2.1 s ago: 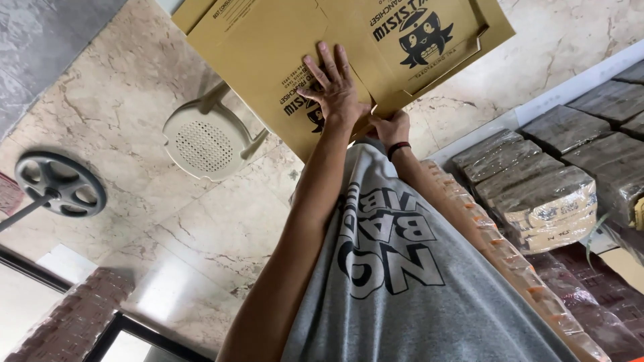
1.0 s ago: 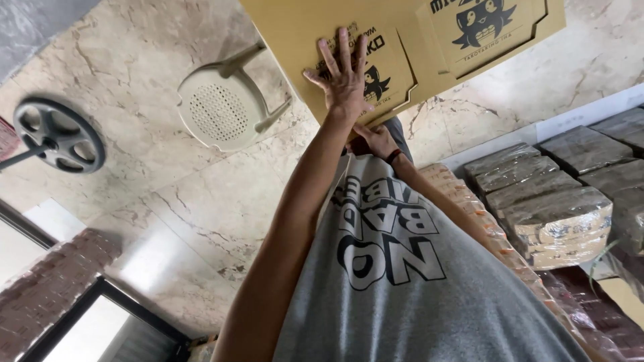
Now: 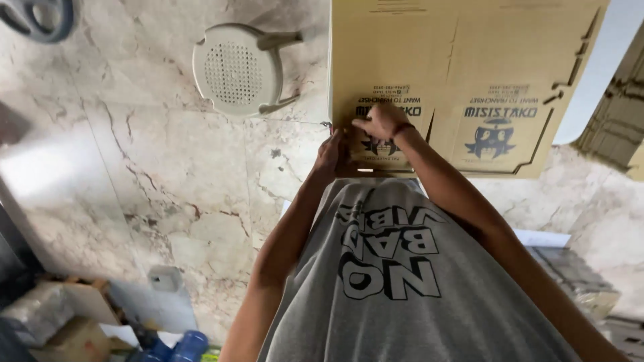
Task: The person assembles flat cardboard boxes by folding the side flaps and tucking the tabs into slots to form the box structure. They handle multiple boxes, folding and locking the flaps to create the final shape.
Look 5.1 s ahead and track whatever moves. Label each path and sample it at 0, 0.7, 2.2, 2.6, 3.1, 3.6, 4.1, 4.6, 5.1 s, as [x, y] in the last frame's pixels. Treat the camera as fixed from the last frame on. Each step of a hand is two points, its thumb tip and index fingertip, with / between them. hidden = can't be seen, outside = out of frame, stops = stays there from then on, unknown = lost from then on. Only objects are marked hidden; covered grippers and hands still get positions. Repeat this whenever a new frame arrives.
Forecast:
bunch of printed die-cut cardboard sheets: [453, 75] [460, 62] [454, 75] [438, 77] [439, 79] [452, 73] [461, 73] [454, 74] [462, 72]
left hand: [345, 128]/[352, 135] [339, 95]/[356, 115] [363, 82]/[364, 82] [346, 142]/[352, 140] [334, 146]/[312, 132] [443, 72]/[413, 22] [437, 75]/[412, 19] [427, 91]/[415, 34] [404, 87]/[418, 33]
right hand: [352, 125]/[376, 138] [346, 92]/[371, 113] [349, 95]/[362, 96] [430, 115]/[448, 121] [441, 130]/[443, 138] [458, 115]/[433, 128] [457, 105]/[449, 128] [457, 101]/[445, 116] [474, 102]/[467, 118]

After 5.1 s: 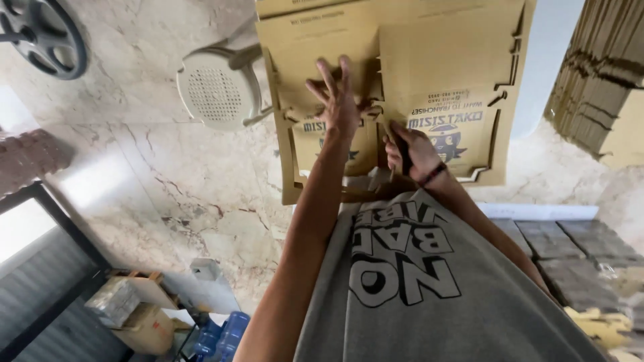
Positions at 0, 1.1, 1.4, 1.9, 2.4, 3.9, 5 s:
bunch of printed die-cut cardboard sheets: [384, 96] [384, 97] [385, 95] [384, 91] [383, 86] [385, 114] [367, 131]
left hand: [342, 110]/[342, 60] [379, 127]/[392, 120] [400, 119]/[402, 124] [395, 109]/[405, 117] [389, 108]/[397, 122] [419, 63]/[410, 18] [325, 181]/[328, 172]
right hand: [393, 126]/[385, 144] [394, 100]/[420, 117] [394, 105]/[413, 127] [396, 106]/[415, 128] [405, 120]/[417, 127] [400, 180]/[393, 173] [405, 98]/[448, 33]

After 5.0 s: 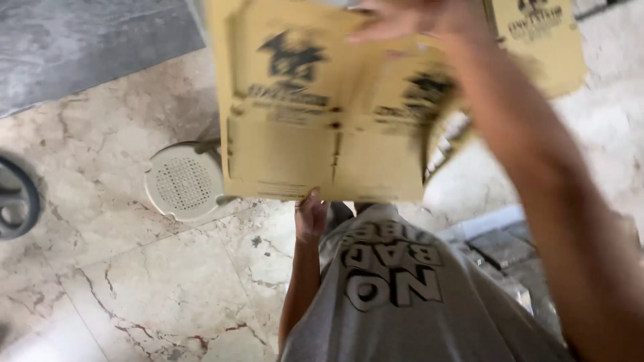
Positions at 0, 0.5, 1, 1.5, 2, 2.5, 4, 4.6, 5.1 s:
bunch of printed die-cut cardboard sheets: [337, 111] [325, 126] [337, 108] [339, 115] [345, 113] [334, 117] [340, 115] [328, 125] [332, 116]
left hand: [317, 189]/[316, 181] [274, 221]/[257, 218] [301, 190]/[273, 182] [431, 141]/[405, 100] [427, 140]/[405, 99] [407, 142]/[414, 103] [401, 140]/[416, 110] [362, 155]/[397, 155] [363, 147]/[395, 151]
right hand: [355, 41]/[365, 9] [435, 146]/[447, 146] [433, 150]/[433, 152] [438, 150]/[440, 155] [440, 146]/[439, 146] [430, 151]/[434, 147] [456, 128]/[449, 147] [382, 164]/[375, 179] [380, 161]/[379, 183]

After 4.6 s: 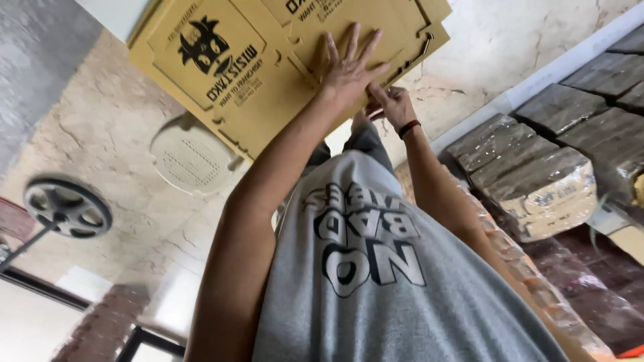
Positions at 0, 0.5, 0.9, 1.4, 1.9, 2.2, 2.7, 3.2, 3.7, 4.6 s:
bunch of printed die-cut cardboard sheets: [287, 55] [285, 43] [293, 47] [293, 45] [293, 45] [292, 43] [298, 38] [292, 37] [295, 25] [288, 25]
left hand: [343, 78]/[390, 60] [342, 68]/[385, 55] [338, 66]/[380, 40] [332, 63]/[376, 36] [337, 63]/[379, 29] [339, 60]/[379, 30] [356, 66]/[377, 11] [356, 61]/outside [412, 51]/[406, 44] [404, 62]/[389, 63]
right hand: [370, 83]/[369, 103] [365, 84]/[371, 111] [341, 109]/[340, 123] [346, 95]/[342, 111] [354, 88]/[356, 105] [356, 87]/[362, 109] [355, 79]/[357, 99] [356, 86]/[353, 95] [370, 87]/[362, 95] outside

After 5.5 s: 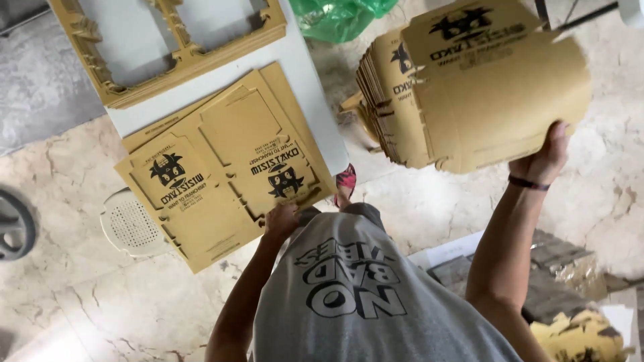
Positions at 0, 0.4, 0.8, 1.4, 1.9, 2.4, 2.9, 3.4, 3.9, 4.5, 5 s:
bunch of printed die-cut cardboard sheets: [223, 173] [225, 174] [223, 171] [227, 185] [232, 200] [221, 201] [221, 175] [223, 170] [223, 170] [212, 189] [211, 193]
bunch of cut-out cardboard box blanks: [493, 85] [426, 98] [420, 118] [420, 118] [420, 118] [420, 118] [420, 118] [420, 118] [420, 118] hidden hidden
left hand: [309, 207]/[295, 221] [300, 215]/[299, 213] [297, 213]/[296, 216] [254, 225]/[241, 205] [256, 225]/[215, 199] [232, 224]/[226, 202] [244, 221]/[246, 219] [247, 223]/[245, 223] [247, 224]/[243, 222] [239, 238]/[217, 197] [208, 233]/[217, 199]
right hand: [556, 124]/[550, 96] [469, 135]/[472, 141] [470, 137]/[477, 153] [255, 228]/[252, 233] [240, 241]/[245, 242] [240, 241]/[244, 244] [247, 228]/[259, 224] [255, 224]/[265, 224] [256, 224]/[267, 227] [219, 236]/[227, 248] [217, 237]/[221, 239]

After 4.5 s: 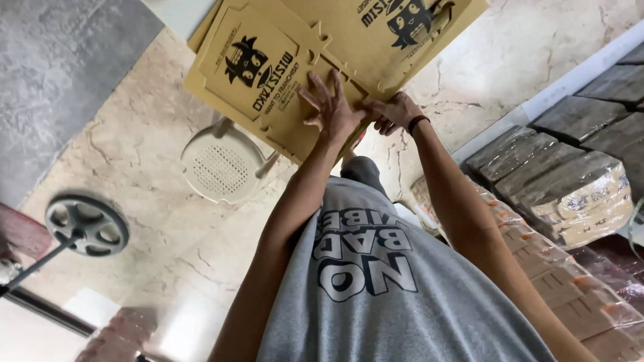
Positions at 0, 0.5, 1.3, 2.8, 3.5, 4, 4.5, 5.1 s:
bunch of printed die-cut cardboard sheets: [327, 55] [332, 58] [312, 75] [305, 84] [309, 76] [304, 72] [314, 68] [329, 49]
left hand: [370, 114]/[330, 72] [336, 118]/[335, 69] [311, 137]/[339, 110] [329, 149]/[362, 126] [324, 145]/[355, 115] [322, 141]/[354, 112] [325, 140]/[355, 112] [362, 167]/[349, 175]
right hand: [362, 106]/[371, 123] [364, 105]/[366, 110] [337, 147]/[340, 163] [338, 163]/[327, 174] [342, 157]/[331, 168] [339, 156]/[330, 177] [342, 161]/[327, 172] [343, 182]/[347, 186]

